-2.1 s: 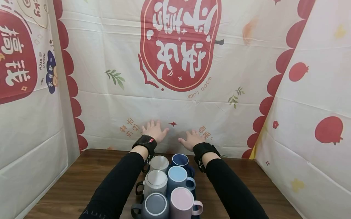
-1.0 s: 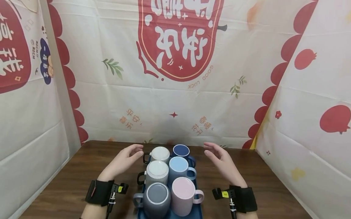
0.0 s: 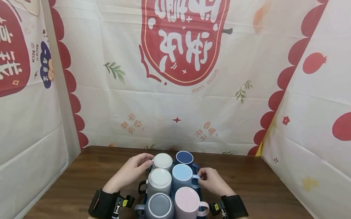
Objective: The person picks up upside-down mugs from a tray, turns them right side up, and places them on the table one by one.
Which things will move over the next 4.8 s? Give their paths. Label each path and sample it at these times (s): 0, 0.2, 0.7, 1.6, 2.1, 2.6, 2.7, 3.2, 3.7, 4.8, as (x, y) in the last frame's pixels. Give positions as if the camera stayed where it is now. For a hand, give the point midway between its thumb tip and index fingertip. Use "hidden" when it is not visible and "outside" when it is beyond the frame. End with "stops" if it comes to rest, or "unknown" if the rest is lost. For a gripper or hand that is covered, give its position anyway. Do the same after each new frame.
light blue mug: (183, 178) (182, 176) (186, 171) (190, 164) (182, 165) (180, 160) (179, 159) (176, 159) (175, 160) (179, 160)
left hand: (159, 159) (160, 160) (162, 161) (171, 164) (177, 167) (176, 160) (175, 158) (171, 158) (170, 161) (177, 166)
right hand: (203, 180) (203, 179) (207, 175) (214, 167) (207, 165) (206, 159) (205, 159) (197, 163) (196, 171) (202, 168)

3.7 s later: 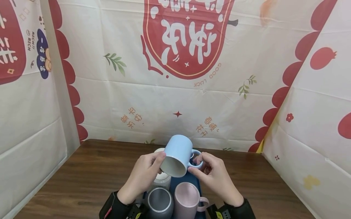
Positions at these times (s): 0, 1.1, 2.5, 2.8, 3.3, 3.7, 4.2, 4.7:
light blue mug: (177, 156) (182, 156) (210, 151) (223, 146) (229, 147) (232, 159) (228, 165) (225, 168)
left hand: (172, 156) (179, 161) (173, 151) (172, 150) (169, 150) stops
right hand: (198, 167) (205, 164) (233, 157) (245, 154) (249, 156) (248, 166) (244, 170) (242, 174)

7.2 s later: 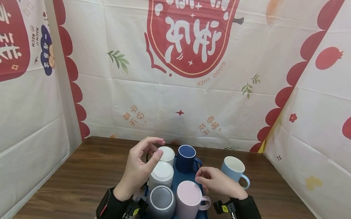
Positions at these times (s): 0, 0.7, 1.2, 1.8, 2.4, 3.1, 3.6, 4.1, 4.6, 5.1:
pink mug: (189, 200) (188, 199) (190, 199) (190, 198) (189, 188) (188, 184) (188, 184) (187, 182) (189, 178) (192, 174)
left hand: (168, 146) (168, 146) (168, 146) (168, 146) (167, 146) (167, 146) (167, 146) (167, 146) (173, 151) (178, 156)
right hand: (201, 179) (198, 183) (200, 182) (207, 191) (207, 185) (207, 184) (208, 183) (208, 181) (209, 178) (212, 172)

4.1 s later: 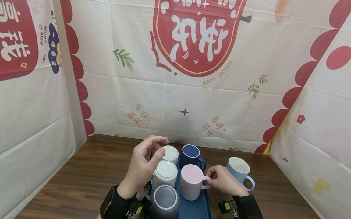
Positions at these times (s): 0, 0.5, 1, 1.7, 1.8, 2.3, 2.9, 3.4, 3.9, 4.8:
pink mug: (191, 182) (193, 178) (195, 174) (195, 163) (194, 163) (192, 165) (192, 162) (192, 161) (191, 163) (188, 162)
left hand: (172, 145) (178, 150) (183, 155) (186, 157) (186, 157) (188, 160) (186, 156) (183, 154) (181, 154) (179, 153)
right hand: (212, 182) (214, 178) (217, 173) (219, 164) (218, 164) (216, 163) stops

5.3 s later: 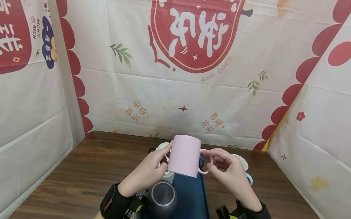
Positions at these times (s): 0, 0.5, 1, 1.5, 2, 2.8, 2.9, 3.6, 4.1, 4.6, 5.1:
pink mug: (184, 156) (182, 154) (181, 153) (180, 153) (181, 154) (182, 155) (183, 155) (186, 160) (186, 162) (187, 163) (195, 160)
left hand: (176, 151) (174, 150) (175, 146) (174, 145) (175, 146) (177, 148) (177, 148) (181, 152) (181, 153) (182, 154) (186, 155)
right hand: (210, 159) (207, 161) (205, 161) (205, 159) (207, 165) (209, 167) (209, 168) (212, 166) (211, 167) (210, 166) (220, 161)

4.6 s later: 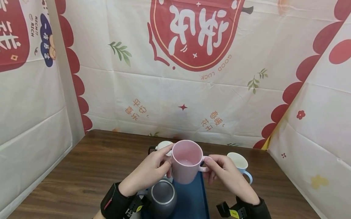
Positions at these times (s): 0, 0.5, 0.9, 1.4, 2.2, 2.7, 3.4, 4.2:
pink mug: (186, 162) (195, 159) (221, 150) (264, 144) (274, 156) (272, 165) (267, 167) (266, 169)
left hand: (181, 153) (185, 154) (187, 156) (189, 159) stops
right hand: (210, 165) (220, 159) (245, 153) (285, 155) (289, 164) (285, 173) (281, 175) (281, 178)

